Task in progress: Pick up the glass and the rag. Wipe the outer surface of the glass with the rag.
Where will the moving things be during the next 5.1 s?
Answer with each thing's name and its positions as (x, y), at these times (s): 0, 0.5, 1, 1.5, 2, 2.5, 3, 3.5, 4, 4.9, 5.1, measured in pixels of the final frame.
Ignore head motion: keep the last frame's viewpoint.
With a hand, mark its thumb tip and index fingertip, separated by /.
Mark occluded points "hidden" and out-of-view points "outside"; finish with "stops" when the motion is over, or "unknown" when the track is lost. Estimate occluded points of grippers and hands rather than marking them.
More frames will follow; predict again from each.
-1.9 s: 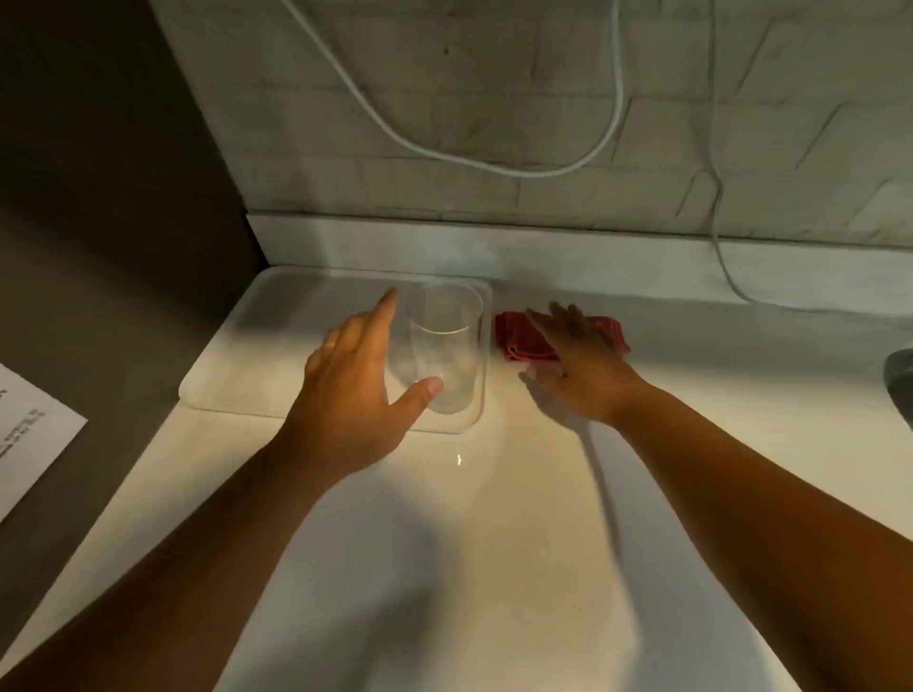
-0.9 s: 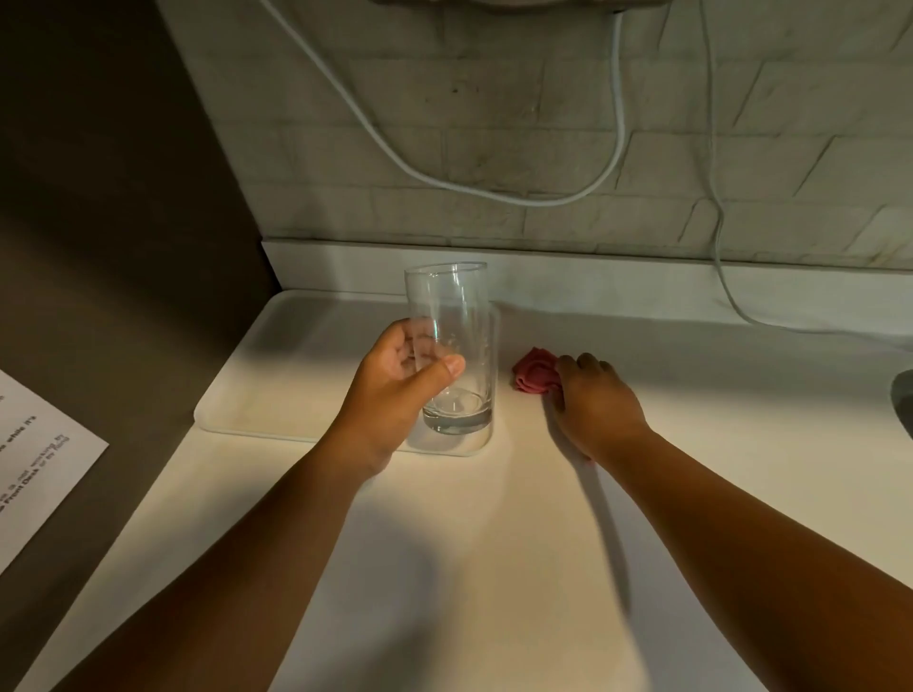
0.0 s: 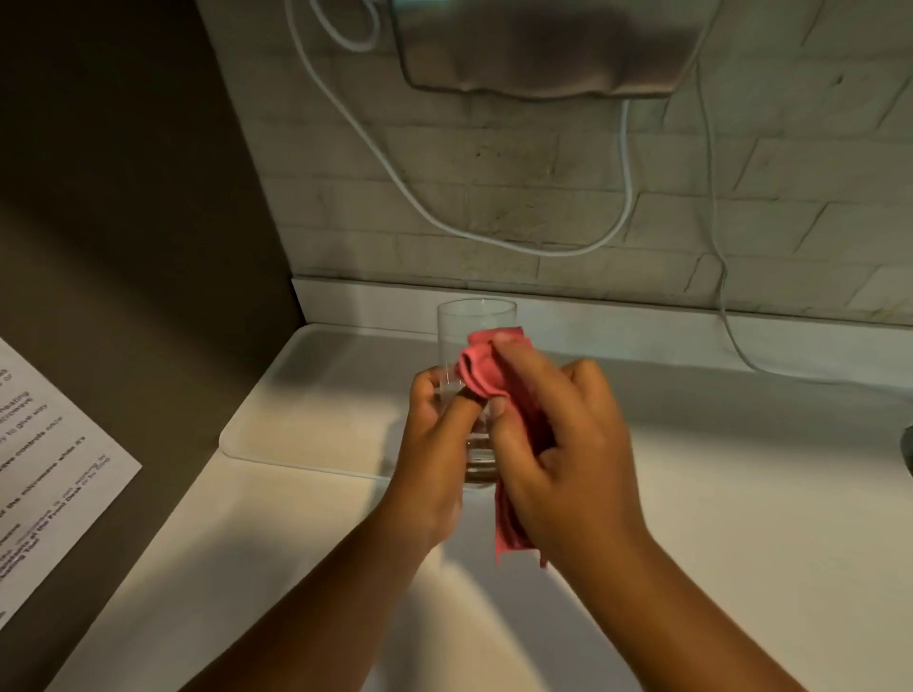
clear drinking glass: (479, 391) (485, 393) (460, 385) (479, 395) (465, 392) (457, 387) (477, 397) (480, 394) (459, 375) (465, 388) (457, 375)
pink-red rag: (514, 421) (500, 408) (496, 415) (498, 386) (484, 398) (478, 410) (499, 382) (499, 382) (562, 373) (513, 381) (477, 401)
left hand: (489, 388)/(474, 368) (460, 376)/(478, 379) (432, 350)/(454, 362) (446, 360)/(465, 372) (436, 361)/(457, 372) (428, 351)/(448, 367) (449, 373)/(458, 375) (455, 360)/(466, 376) (416, 340)/(476, 371) (442, 361)/(469, 376) (430, 344)/(464, 358)
right hand: (502, 402)/(505, 333) (486, 407)/(490, 338) (489, 384)/(495, 320) (491, 337)/(489, 284) (461, 380)/(450, 325) (462, 404)/(453, 339) (498, 331)/(499, 277) (503, 334)/(507, 278) (590, 310)/(592, 252) (522, 322)/(508, 287) (474, 391)/(466, 321)

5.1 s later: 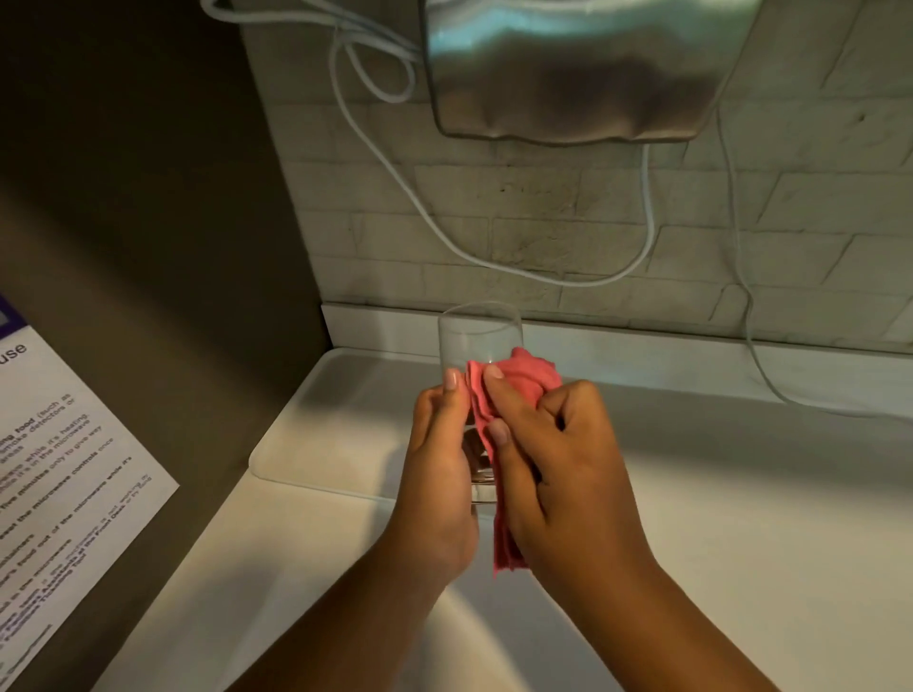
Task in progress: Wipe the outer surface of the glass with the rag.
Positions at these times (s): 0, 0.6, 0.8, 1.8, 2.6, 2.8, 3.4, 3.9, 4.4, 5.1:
clear drinking glass: (484, 405) (478, 403) (491, 414) (470, 386) (505, 414) (514, 425) (477, 419) (494, 415) (476, 406) (486, 420)
pink-red rag: (506, 435) (503, 442) (510, 418) (512, 433) (516, 417) (532, 398) (624, 409) (505, 448) (502, 450) (524, 433)
left hand: (458, 376)/(489, 388) (459, 376)/(483, 402) (471, 383)/(495, 402) (442, 357)/(475, 376) (476, 381)/(502, 395) (493, 395)/(511, 409) (430, 376)/(496, 403) (470, 397)/(533, 421) (453, 382)/(518, 392) (461, 394)/(497, 405)
right hand: (501, 424)/(494, 356) (484, 456)/(467, 407) (497, 398)/(485, 346) (511, 387)/(507, 336) (496, 407)/(482, 363) (537, 345)/(536, 300) (656, 340)/(628, 304) (483, 450)/(467, 399) (500, 410)/(490, 359) (521, 381)/(512, 336)

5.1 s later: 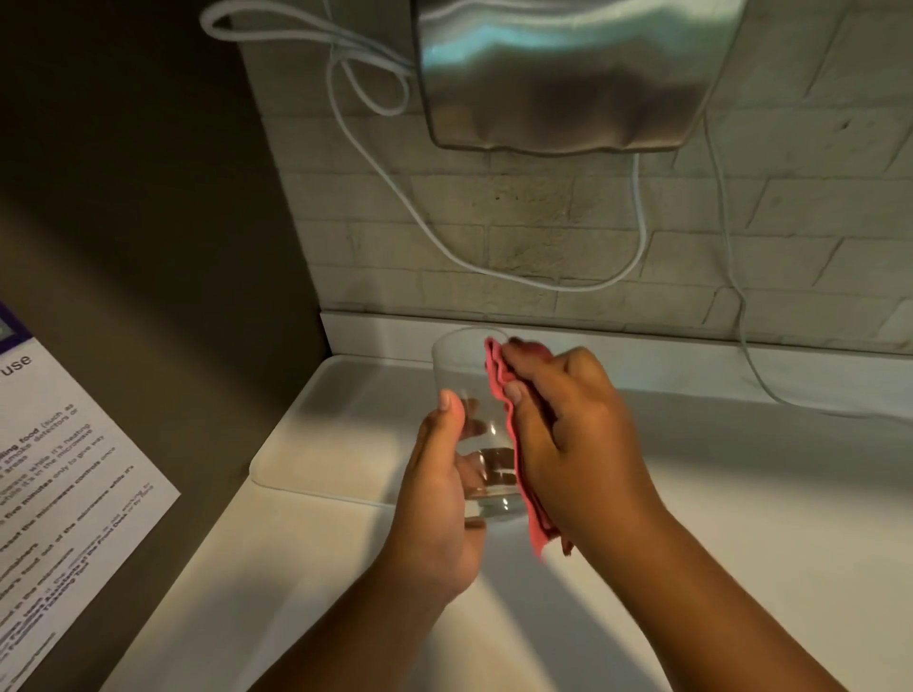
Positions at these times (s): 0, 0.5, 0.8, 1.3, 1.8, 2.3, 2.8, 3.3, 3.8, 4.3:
clear drinking glass: (482, 425) (510, 448) (510, 449) (475, 413) (476, 422) (491, 431) (490, 444) (504, 452) (481, 438) (476, 434)
pink-red rag: (519, 437) (513, 388) (522, 393) (614, 426) (612, 443) (498, 450) (529, 445) (520, 420) (498, 454) (500, 459)
left hand: (457, 399)/(493, 410) (486, 419)/(504, 429) (488, 421)/(510, 431) (443, 388)/(484, 391) (446, 393)/(484, 392) (464, 402)/(528, 418) (455, 405)/(513, 410) (464, 406)/(525, 413) (456, 398)/(508, 416) (455, 394)/(494, 409)
right hand: (516, 386)/(506, 342) (506, 344)/(499, 308) (523, 338)/(518, 303) (634, 353)/(617, 315) (629, 371)/(611, 333) (476, 475)/(460, 419) (526, 393)/(527, 341) (517, 365)/(515, 317) (484, 462)/(458, 420) (486, 440)/(470, 410)

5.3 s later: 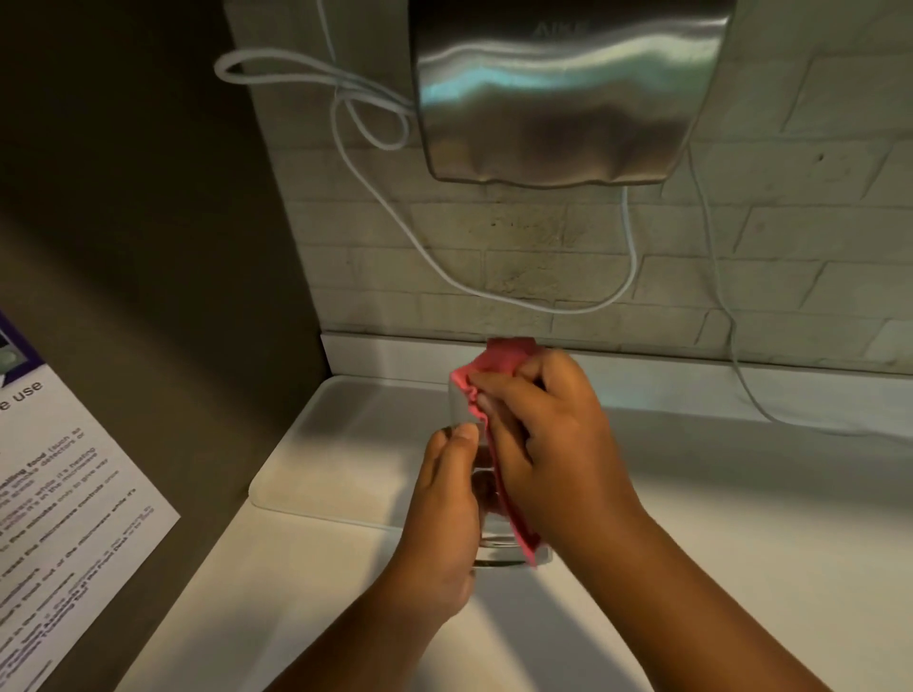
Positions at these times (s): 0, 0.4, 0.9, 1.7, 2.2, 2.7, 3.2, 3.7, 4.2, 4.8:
clear drinking glass: (496, 467) (481, 461) (478, 465) (493, 487) (498, 485) (477, 466) (473, 459) (496, 476) (476, 469) (481, 466)
pink-red rag: (504, 435) (607, 407) (618, 466) (509, 451) (508, 440) (492, 475) (511, 474) (507, 438) (491, 480) (491, 459)
left hand: (465, 426)/(497, 434) (447, 425)/(490, 433) (439, 417)/(507, 438) (460, 434)/(515, 445) (467, 433)/(519, 438) (453, 417)/(509, 422) (440, 406)/(495, 416) (462, 422)/(495, 435) (451, 421)/(492, 433) (458, 420)/(496, 426)
right hand: (487, 399)/(478, 369) (620, 349)/(599, 320) (631, 395)/(606, 380) (505, 392)/(499, 355) (507, 386)/(499, 353) (473, 454)/(463, 419) (505, 416)/(501, 378) (501, 383)/(497, 350) (473, 452)/(464, 419) (477, 428)/(470, 395)

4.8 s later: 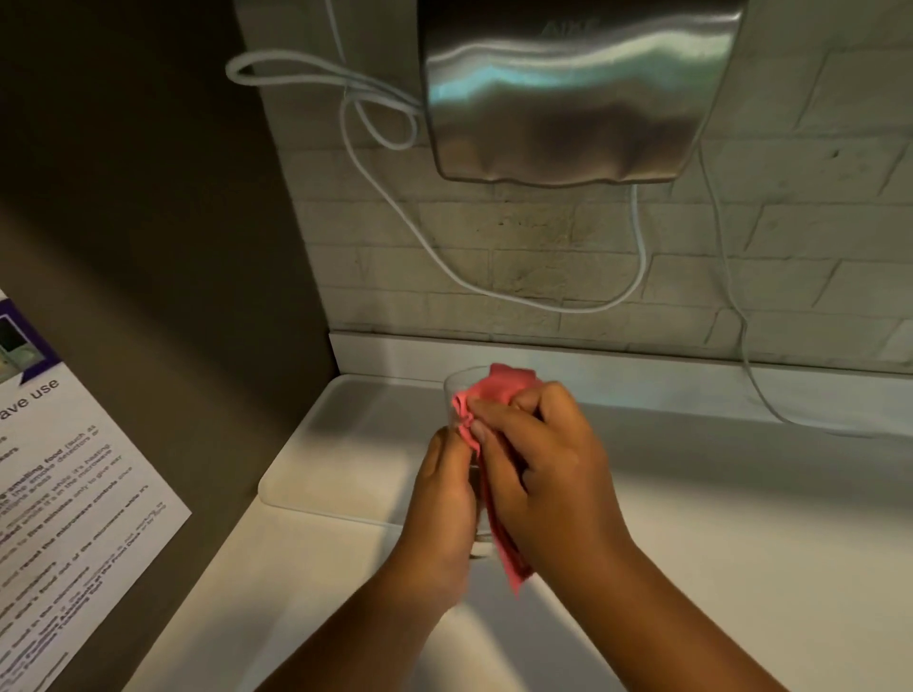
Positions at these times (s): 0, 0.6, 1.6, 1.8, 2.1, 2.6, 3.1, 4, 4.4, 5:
clear drinking glass: (489, 465) (502, 477) (484, 468) (490, 478) (492, 472) (499, 461) (501, 459) (495, 451) (478, 444) (494, 477)
pink-red rag: (499, 458) (510, 439) (514, 490) (497, 478) (523, 448) (538, 415) (520, 428) (538, 423) (589, 459) (505, 449)
left hand: (465, 419)/(504, 425) (475, 422)/(511, 428) (439, 417)/(501, 426) (455, 427)/(518, 441) (445, 419)/(502, 422) (454, 407)/(514, 410) (459, 402)/(515, 404) (458, 399)/(509, 407) (435, 383)/(497, 393) (460, 408)/(526, 419)
right hand: (485, 427)/(478, 395) (506, 393)/(501, 359) (496, 465)/(494, 419) (462, 468)/(458, 423) (511, 392)/(509, 359) (536, 360)/(528, 334) (511, 379)/(507, 351) (537, 359)/(530, 338) (605, 387)/(595, 372) (485, 416)/(480, 390)

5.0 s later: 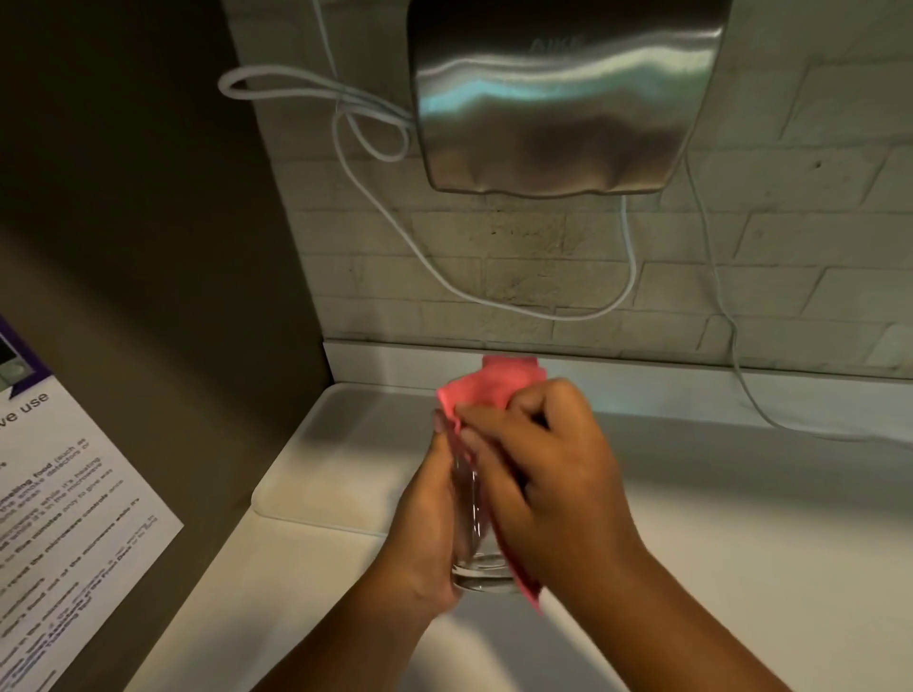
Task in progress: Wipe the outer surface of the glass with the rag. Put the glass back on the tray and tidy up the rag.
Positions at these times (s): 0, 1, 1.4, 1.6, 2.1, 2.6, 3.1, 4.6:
clear drinking glass: (486, 487) (502, 466) (500, 472) (511, 480) (505, 478) (490, 450) (496, 464) (513, 480)
pink-red rag: (496, 459) (534, 430) (495, 450) (534, 417) (504, 429) (579, 468) (662, 535) (675, 444)
left hand: (453, 418)/(519, 427) (444, 403)/(500, 405) (487, 413)/(527, 419) (464, 410)/(502, 404) (479, 408)/(531, 416) (440, 378)/(513, 385) (503, 443)/(501, 407) (645, 364)/(651, 367)
right hand: (477, 426)/(472, 400) (532, 374)/(525, 353) (474, 423)/(466, 405) (529, 356)/(522, 335) (493, 393)/(482, 379) (596, 404)/(577, 397) (673, 473)/(653, 467) (667, 435)/(655, 405)

